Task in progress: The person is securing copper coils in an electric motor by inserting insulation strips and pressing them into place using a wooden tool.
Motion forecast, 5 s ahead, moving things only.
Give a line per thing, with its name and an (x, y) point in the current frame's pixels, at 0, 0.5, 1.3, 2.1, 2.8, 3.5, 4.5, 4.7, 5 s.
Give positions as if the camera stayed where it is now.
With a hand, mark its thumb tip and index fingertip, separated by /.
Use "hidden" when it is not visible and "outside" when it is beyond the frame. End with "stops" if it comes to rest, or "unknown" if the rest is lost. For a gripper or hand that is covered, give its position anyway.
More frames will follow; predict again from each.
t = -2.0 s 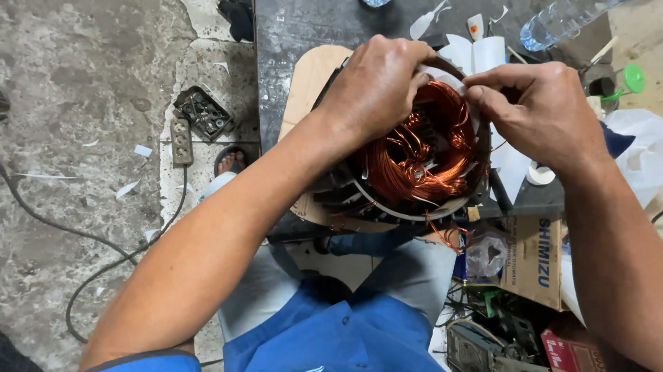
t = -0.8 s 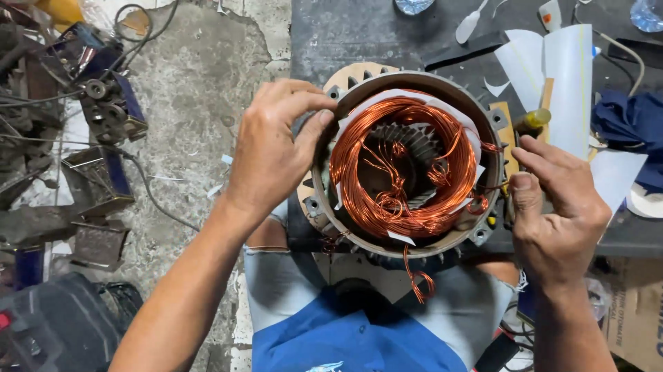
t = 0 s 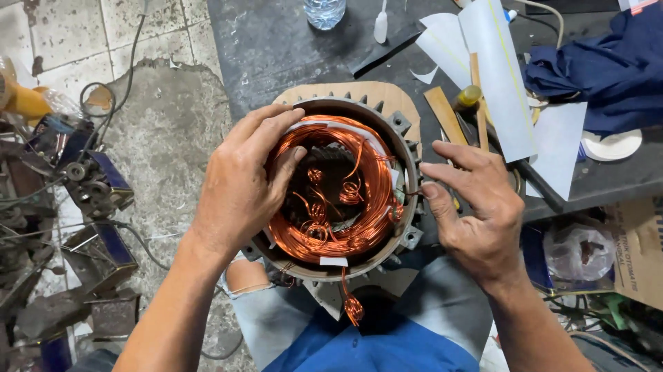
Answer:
motor stator with copper coils: (331, 188) (348, 181) (322, 194) (321, 191) (365, 194) (348, 185) (334, 196) (334, 196) (341, 200)
long white insulation strip: (357, 129) (360, 138) (382, 199) stops
left hand: (301, 147)/(301, 113) (318, 141)/(315, 112) (242, 237)/(206, 207) (246, 201)/(243, 168) (367, 261)/(353, 222) (385, 249)/(379, 219) (377, 217)/(359, 213) (375, 216)/(357, 219) (365, 188)/(346, 185)
right hand: (426, 183)/(426, 168) (406, 191)/(403, 175) (479, 107)/(394, 98) (452, 163)/(415, 142) (464, 224)/(461, 203) (498, 203)/(497, 192) (465, 208)/(469, 189) (481, 207)/(469, 187) (484, 197)/(482, 185)

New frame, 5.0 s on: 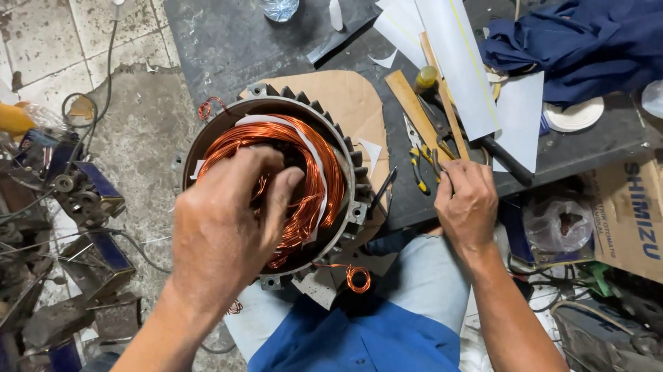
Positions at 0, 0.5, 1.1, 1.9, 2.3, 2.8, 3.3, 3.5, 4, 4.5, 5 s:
motor stator with copper coils: (271, 184) (267, 188) (269, 187) (262, 185) (265, 185) (259, 193) (266, 187) (269, 188) (267, 188) (277, 181) (279, 180)
wide flat wooden stick: (423, 126) (423, 126) (423, 126) (424, 138) (443, 163) (467, 166) (447, 149) (443, 112) (471, 167) (503, 226) (467, 198)
left hand: (295, 170)/(277, 168) (334, 136)/(291, 146) (330, 137)/(304, 141) (330, 155)/(313, 142) (333, 152)/(314, 137) (329, 151)/(298, 139) (345, 193)/(316, 116) (349, 194)/(317, 117) (348, 199)/(316, 120) (348, 197)/(319, 119) (337, 185)/(316, 124)
right hand: (447, 174)/(444, 161) (467, 183)/(463, 171) (455, 181)/(460, 170) (467, 193)/(472, 199) (506, 209)/(504, 192) (467, 142)/(457, 141) (587, 101)/(541, 128) (395, 75)/(398, 106) (424, 122)/(421, 167) (474, 239)/(488, 236) (499, 239)/(507, 243)

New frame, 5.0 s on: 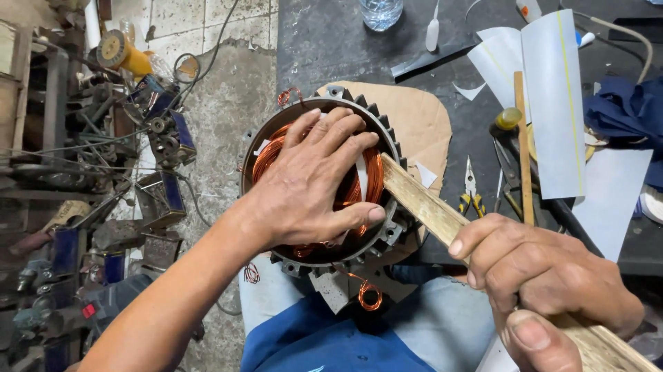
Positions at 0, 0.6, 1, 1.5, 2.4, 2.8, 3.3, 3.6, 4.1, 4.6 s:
motor stator with copper coils: (325, 182) (331, 179) (329, 178) (331, 177) (320, 183) (324, 183) (343, 179) (352, 170) (340, 181) (324, 187)
wide flat wooden stick: (497, 263) (525, 227) (513, 164) (525, 148) (508, 286) hidden (511, 253) (542, 261) (616, 279) (537, 320)
left hand: (377, 203)/(375, 140) (385, 141)/(363, 163) (379, 142)/(351, 166) (378, 139)/(352, 164) (387, 139)/(363, 166) (387, 137)/(359, 166) (392, 149)/(372, 167) (400, 150)/(379, 165) (399, 149)/(369, 170) (397, 149)/(365, 169)
right hand: (524, 315)/(534, 322) (530, 317)/(543, 326) (550, 316)/(545, 317) (553, 311)/(540, 310) (433, 205)/(455, 249) (504, 337)/(501, 336) (517, 345)/(501, 361) unknown

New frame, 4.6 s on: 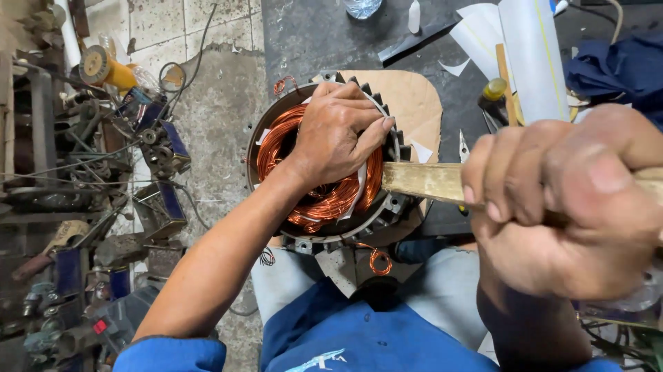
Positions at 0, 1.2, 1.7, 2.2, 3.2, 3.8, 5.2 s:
motor stator with copper coils: (327, 163) (345, 155) (355, 158) (328, 161) (320, 160) (341, 143) (353, 146)
wide flat wooden stick: (528, 188) (457, 253) (425, 271) (443, 237) (460, 171) (467, 181) (465, 176)
left hand: (392, 118)/(364, 143) (388, 118)/(369, 144) (371, 112)/(362, 120) (365, 106)/(351, 126) (360, 105)/(346, 123) (357, 101)/(350, 109) (341, 103)/(341, 106)
right hand: (573, 170)/(551, 210) (502, 295)/(493, 318) (454, 292)/(430, 324) (443, 276)/(467, 302) (564, 213)/(526, 225) (545, 201)/(533, 233) (527, 207)/(520, 224)

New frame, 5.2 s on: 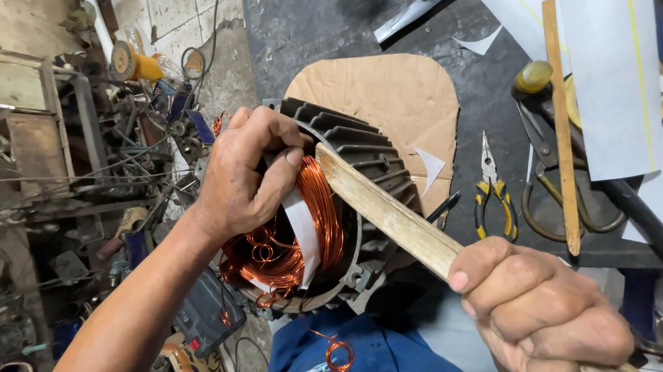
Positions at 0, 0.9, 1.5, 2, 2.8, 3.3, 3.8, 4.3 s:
motor stator with copper coils: (311, 205) (284, 216) (284, 217) (272, 220) (280, 210) (291, 208) (316, 203) (306, 210)
wide flat wooden stick: (451, 263) (503, 237) (421, 154) hidden hidden hidden hidden hidden
long white insulation strip: (299, 217) (299, 217) (299, 217) (299, 217) (299, 217) (272, 150) (313, 136) (305, 143)
left hand: (291, 150)/(292, 154) (309, 148)/(311, 146) (326, 185)/(327, 178) (209, 133)/(262, 106) (196, 180)/(219, 155) (241, 122)/(254, 137) (280, 112)/(286, 127) (285, 123)/(289, 128)
right hand: (528, 351)/(527, 350) (647, 344)/(628, 355) (417, 122)/(435, 97) (348, 238)/(369, 182) (331, 146)/(331, 106) (299, 161)/(304, 151) (334, 149)/(335, 144) (319, 154)/(323, 150)

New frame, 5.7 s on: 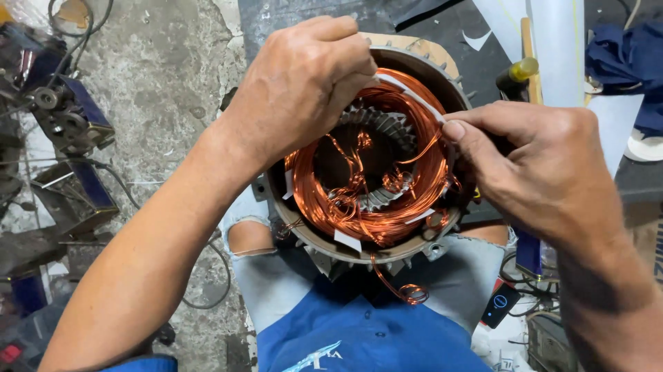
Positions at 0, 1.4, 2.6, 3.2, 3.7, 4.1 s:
motor stator with copper coils: (371, 155) (402, 172) (379, 161) (374, 161) (366, 160) (367, 154)
long white insulation strip: (412, 95) (397, 96) (390, 89) (392, 83) (387, 87) (369, 76)
left hand: (374, 62)/(347, 78) (410, 199)/(432, 192) (363, 64)/(354, 76) (367, 67)/(358, 77) (358, 71)/(351, 82) (338, 78)/(320, 85)
right hand: (452, 128)/(444, 122) (467, 186)/(459, 175) (444, 149)/(465, 175) (438, 114)/(453, 137) (427, 119)/(440, 145) (437, 112)/(440, 132)

